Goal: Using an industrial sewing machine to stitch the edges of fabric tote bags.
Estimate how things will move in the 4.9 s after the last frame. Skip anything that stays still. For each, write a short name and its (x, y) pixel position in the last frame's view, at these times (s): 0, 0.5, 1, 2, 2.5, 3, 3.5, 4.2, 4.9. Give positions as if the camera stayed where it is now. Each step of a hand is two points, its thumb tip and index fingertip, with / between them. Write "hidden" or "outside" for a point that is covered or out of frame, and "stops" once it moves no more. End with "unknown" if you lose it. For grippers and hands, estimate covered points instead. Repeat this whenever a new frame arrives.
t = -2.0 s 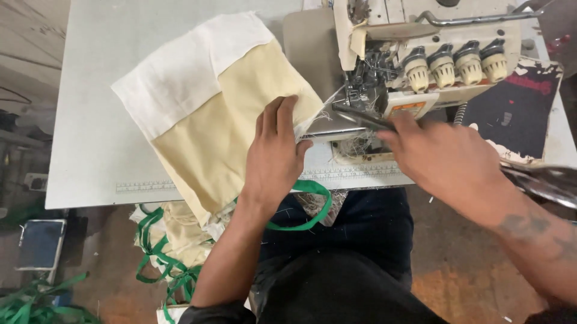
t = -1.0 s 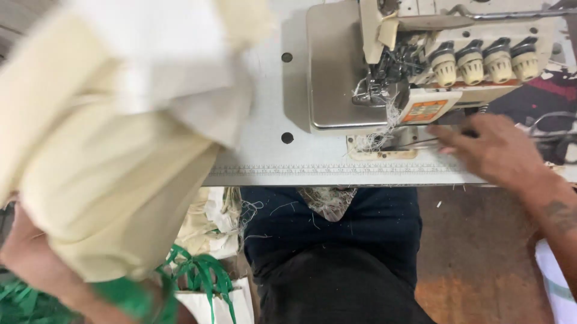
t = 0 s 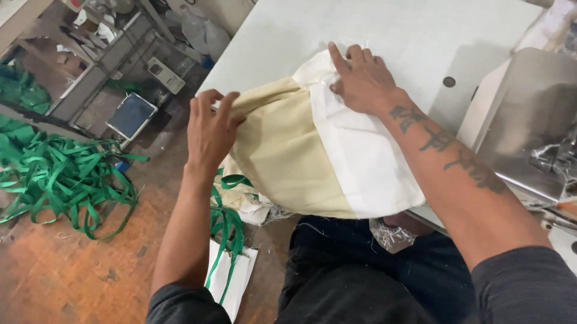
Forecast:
cream and white tote bag with green handles: (316, 144) (321, 152) (279, 168) (224, 207) (389, 146) (445, 174) (434, 180) (422, 181) (431, 169)
left hand: (239, 113)/(236, 98) (233, 113)/(232, 111) (138, 82)/(114, 58) (126, 112)/(90, 99) (548, 144)/(564, 122) (568, 153)/outside (557, 188)/(575, 175) (548, 183)/(561, 162) (550, 157)/(556, 134)
right hand: (333, 82)/(331, 47) (333, 86)/(330, 79) (351, 142)/(332, 120) (273, 195)/(291, 198) (463, 192)/(461, 215) (509, 202)/(546, 169) (499, 227)/(521, 214) (505, 230)/(492, 231) (487, 249)/(476, 250)

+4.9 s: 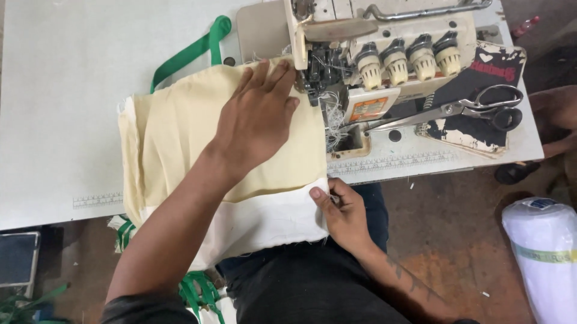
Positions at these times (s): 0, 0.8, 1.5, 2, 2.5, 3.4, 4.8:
cream and white tote bag with green handles: (225, 162) (226, 140) (227, 114) (229, 102) (222, 99) (212, 77) (189, 124)
large metal scissors: (455, 110) (455, 110) (455, 110) (455, 110) (455, 110) (455, 110) (437, 142)
left hand: (294, 96)/(293, 71) (288, 57)/(283, 18) (276, 6)/outside unknown
right hand: (317, 191)/(316, 195) (316, 157)/(326, 175) (317, 143)/(317, 159) (319, 153)/(326, 162) (315, 142)/(323, 160) (340, 133)/(343, 131) (390, 145)/(410, 139)

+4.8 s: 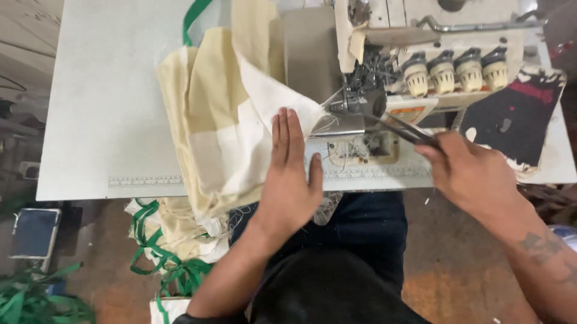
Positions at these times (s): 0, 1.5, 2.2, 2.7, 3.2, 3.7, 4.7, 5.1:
cream and white tote bag with green handles: (236, 117) (235, 272) (87, 165) (251, 160) (262, 158) (270, 157) (267, 151) (263, 142)
large metal scissors: (469, 157) (486, 124) stops
left hand: (315, 157)/(292, 114) (242, 227)/(233, 164) (226, 69)/(224, 79) (339, 108)/(330, 111) (339, 141)/(349, 122) (351, 134)/(352, 104) (337, 97)/(337, 87) (330, 74)/(325, 81)
right hand: (422, 156)/(443, 152) (296, 204)/(302, 200) (242, 163)/(238, 158) (331, 158)/(365, 114) (339, 164)/(356, 110) (347, 162)/(360, 157) (345, 157)/(350, 176) (348, 148)/(359, 171)

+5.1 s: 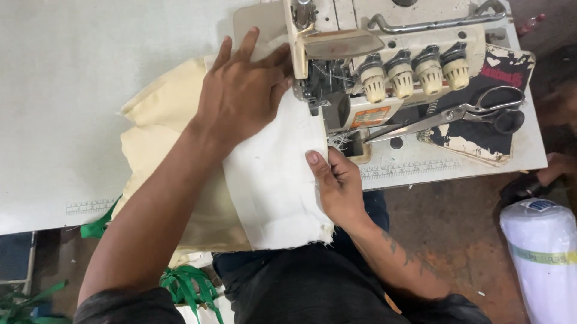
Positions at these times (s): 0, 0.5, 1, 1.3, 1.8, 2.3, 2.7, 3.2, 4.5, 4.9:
cream and white tote bag with green handles: (221, 157) (218, 134) (210, 123) (206, 113) (209, 97) (206, 96) (203, 93) (199, 78) (153, 167) (126, 193)
large metal scissors: (455, 114) (455, 114) (455, 114) (455, 114) (455, 114) (455, 114) (455, 114) (455, 114) (423, 162) (442, 144)
left hand: (286, 79)/(283, 86) (271, 55)/(280, 28) (287, 71)/(295, 48) (288, 54)/(295, 32) (304, 151)/(295, 106) (305, 169)/(304, 158) (285, 145)/(303, 137) (280, 129)/(302, 124) (271, 139)/(253, 129) (65, 88)/(41, 88)
right hand: (311, 156)/(325, 178) (313, 168)/(320, 174) (314, 160)/(317, 172) (313, 167)/(326, 186) (318, 162)/(324, 177) (312, 146)/(312, 163) (331, 146)/(336, 135) (313, 166)/(329, 125) (331, 145)/(361, 134) (390, 156)/(388, 136)

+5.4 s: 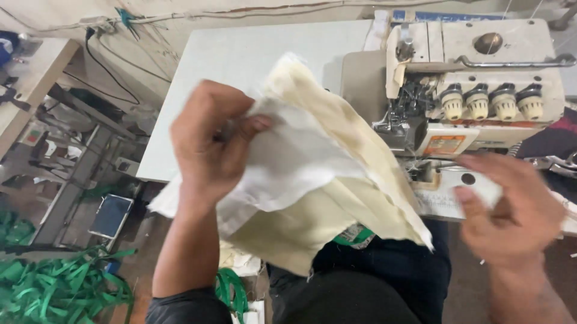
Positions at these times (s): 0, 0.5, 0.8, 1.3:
cream and white tote bag with green handles: (302, 171) (287, 207) (270, 204) (302, 166)
left hand: (267, 112)/(250, 113) (296, 160)/(286, 137) (249, 146)/(252, 136) (393, 134)/(383, 127)
right hand: (448, 184)/(465, 156) (324, 184)/(325, 168) (286, 187)/(287, 182) (386, 174)/(393, 164)

